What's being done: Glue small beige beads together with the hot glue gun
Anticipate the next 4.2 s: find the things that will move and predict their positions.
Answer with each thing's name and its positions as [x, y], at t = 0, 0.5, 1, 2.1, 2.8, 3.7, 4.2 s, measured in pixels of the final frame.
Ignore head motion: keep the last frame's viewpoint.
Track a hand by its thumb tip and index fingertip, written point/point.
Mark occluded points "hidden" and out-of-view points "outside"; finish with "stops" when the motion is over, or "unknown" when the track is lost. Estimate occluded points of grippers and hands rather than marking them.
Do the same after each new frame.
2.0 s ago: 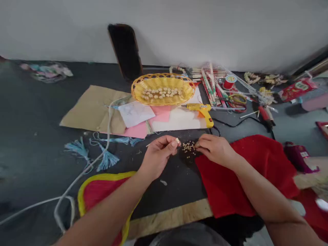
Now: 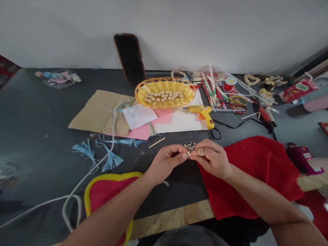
small beige bead cluster: [189, 154] [189, 155] [191, 157] [190, 159] [183, 144] [181, 143] [179, 141]
yellow hot glue gun: [203, 113] [203, 113] [203, 113] [203, 113] [203, 112] [219, 124] [215, 135]
left hand: [189, 154]/[187, 159] [191, 155]/[188, 160] [193, 157]/[186, 164] [191, 158]/[187, 163] [182, 146]/[181, 147] [180, 143]/[180, 145] [178, 141]/[178, 144]
right hand: [192, 156]/[192, 156] [193, 157]/[193, 158] [192, 163]/[189, 155] [190, 162]/[190, 158] [204, 118]/[209, 119] [216, 141]/[216, 133] [219, 146]/[209, 149]

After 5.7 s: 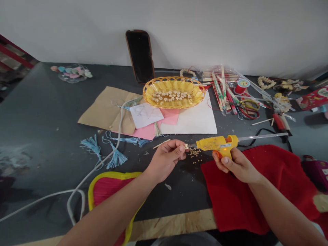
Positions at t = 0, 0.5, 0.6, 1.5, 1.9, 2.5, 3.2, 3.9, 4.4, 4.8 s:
small beige bead cluster: [186, 146] [186, 146] [186, 146] [182, 142] [183, 143] [193, 154] [195, 158] [196, 159] [197, 162] [198, 161]
yellow hot glue gun: [219, 145] [219, 145] [219, 145] [212, 120] stops
left hand: [187, 147]/[186, 148] [186, 147]/[185, 149] [186, 147]/[185, 149] [182, 144]/[181, 147] [183, 145]/[182, 148] [194, 156]/[193, 157] [196, 158]/[195, 161] [196, 158]/[194, 163] [198, 162]/[193, 167] [198, 160]/[193, 167]
right hand: [223, 158]/[217, 163] [224, 158]/[218, 163] [224, 159]/[218, 163] [224, 124]/[223, 121] [202, 155]/[199, 159] [202, 155]/[201, 158] [202, 157]/[200, 159] [201, 161]/[199, 156] [198, 166]/[195, 159] [199, 165]/[197, 159]

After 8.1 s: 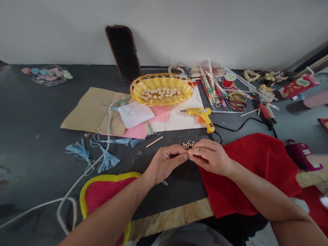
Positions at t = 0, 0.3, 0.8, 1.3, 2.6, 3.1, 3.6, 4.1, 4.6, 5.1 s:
small beige bead cluster: [189, 155] [189, 155] [190, 156] [190, 154] [191, 154] [190, 154] [198, 143] [200, 140] stops
left hand: [191, 155]/[191, 160] [190, 155]/[191, 160] [190, 155]/[188, 162] [191, 155]/[188, 162] [191, 154]/[189, 161] [191, 154]/[190, 162] [189, 154]/[190, 154] [187, 153]/[183, 162] [187, 155]/[185, 159] [186, 153]/[184, 159]
right hand: [191, 157]/[189, 156] [190, 158]/[189, 156] [192, 158]/[189, 156] [193, 155]/[190, 150] [191, 158]/[188, 153] [191, 159]/[188, 153] [202, 143]/[196, 146] [202, 142]/[199, 142] stops

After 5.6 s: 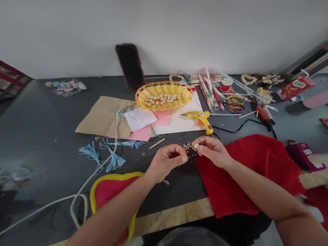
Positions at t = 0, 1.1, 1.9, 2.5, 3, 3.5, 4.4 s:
small beige bead cluster: [196, 146] [191, 155] stops
left hand: [190, 158]/[183, 159] [190, 156]/[191, 159] [191, 159]/[190, 162] [190, 158]/[190, 163] [191, 159]/[190, 160] [189, 157]/[189, 157] [192, 158]/[188, 162]
right hand: [197, 148]/[194, 146] [191, 159]/[188, 153] [190, 162]/[187, 159] [190, 162]/[189, 157] [190, 162]/[189, 156] [192, 157]/[191, 158] [190, 161]/[188, 158]

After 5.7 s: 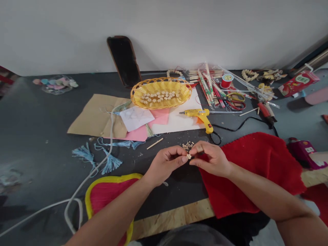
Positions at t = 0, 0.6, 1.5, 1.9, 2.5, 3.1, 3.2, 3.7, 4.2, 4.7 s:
left hand: [191, 157]/[187, 161] [191, 159]/[188, 162] [190, 159]/[188, 163] [190, 159]/[188, 164] [191, 160]/[187, 159] [190, 157]/[188, 160] [190, 157]/[188, 160] [186, 153]/[188, 155] [188, 156]/[189, 153] [189, 158]/[190, 155]
right hand: [190, 163]/[190, 155] [191, 160]/[190, 158] [193, 160]/[190, 158] [191, 161]/[190, 158] [194, 155]/[190, 154] [190, 160]/[188, 157] [191, 161]/[188, 154] [194, 153]/[192, 156] stops

